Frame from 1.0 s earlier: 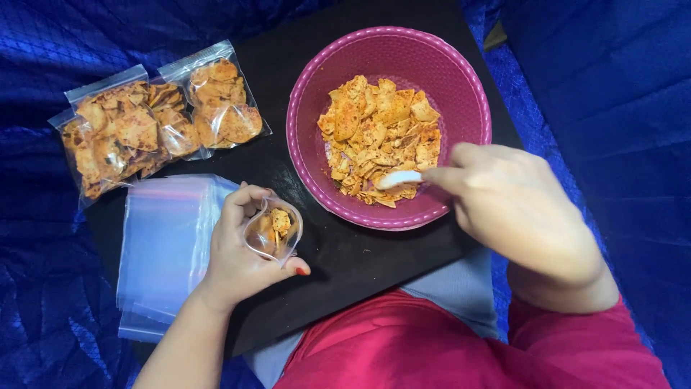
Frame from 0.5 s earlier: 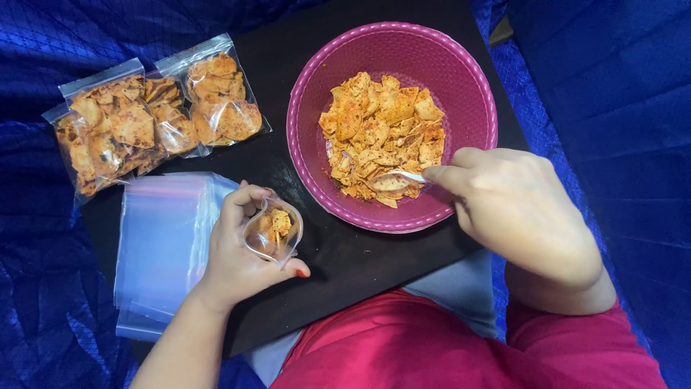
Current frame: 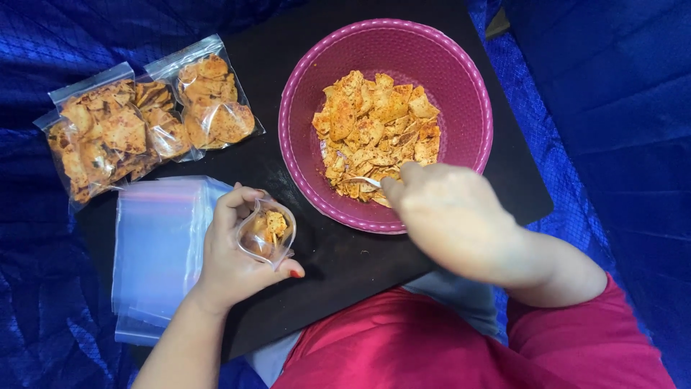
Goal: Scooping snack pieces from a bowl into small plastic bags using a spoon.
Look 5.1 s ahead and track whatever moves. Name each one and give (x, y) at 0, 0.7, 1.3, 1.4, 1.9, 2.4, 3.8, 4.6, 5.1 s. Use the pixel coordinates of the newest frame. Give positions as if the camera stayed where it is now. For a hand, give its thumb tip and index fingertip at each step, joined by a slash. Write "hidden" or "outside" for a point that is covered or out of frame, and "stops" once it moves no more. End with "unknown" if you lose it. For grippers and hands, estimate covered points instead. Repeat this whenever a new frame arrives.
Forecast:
white plastic spoon: (375, 183) (404, 166) (311, 210) (331, 199) (433, 165) (403, 174) (415, 167) (415, 178) (369, 186)
small clear zip bag with chips: (266, 231) (265, 231) (266, 233) (268, 233) (268, 230) (272, 233) (250, 241) stops
left hand: (302, 275)/(257, 200) (301, 274)/(257, 199) (301, 271)/(257, 197) (303, 270)/(259, 196) (304, 268)/(264, 184) (306, 265)/(276, 207) (284, 281)/(241, 209) (288, 279)/(246, 208) (290, 278)/(247, 207)
right hand: (411, 197)/(403, 199) (428, 160)/(410, 160) (359, 216)/(322, 209) (379, 204)/(340, 196) (471, 171)/(454, 158) (431, 175)/(429, 177) (446, 184)/(445, 184) (431, 175)/(428, 169) (395, 185)/(378, 181)

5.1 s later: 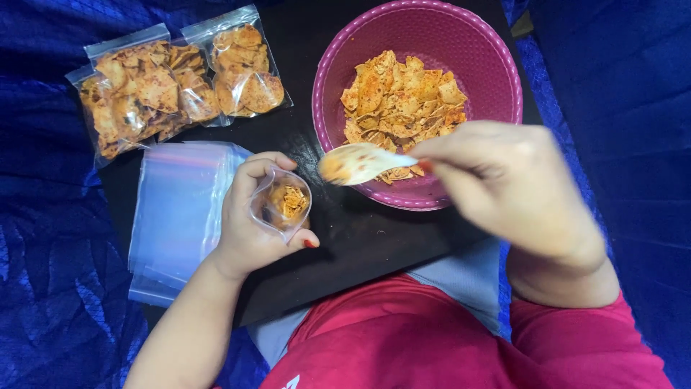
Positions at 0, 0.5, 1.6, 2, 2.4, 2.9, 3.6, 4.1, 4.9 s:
white plastic spoon: (402, 161) (348, 170) (428, 154) (444, 151) (337, 185) (450, 149) (438, 119) stops
small clear zip bag with chips: (282, 203) (282, 205) (281, 204) (281, 205) (282, 205) (272, 202) (275, 175) (290, 151) (274, 146)
left hand: (315, 245)/(279, 173) (316, 245)/(277, 173) (322, 240)/(278, 174) (316, 245)/(278, 173) (314, 245)/(279, 173) (301, 240)/(271, 172) (253, 214)/(222, 148) (291, 202)/(287, 154) (283, 180)/(275, 148)
right hand: (431, 159)/(415, 154) (408, 177)/(370, 166) (452, 154)/(439, 153) (465, 152)/(456, 142) (400, 191)/(363, 180) (475, 157)/(466, 135) (290, 208)/(268, 136) (298, 201)/(285, 127) (298, 181)/(285, 133)

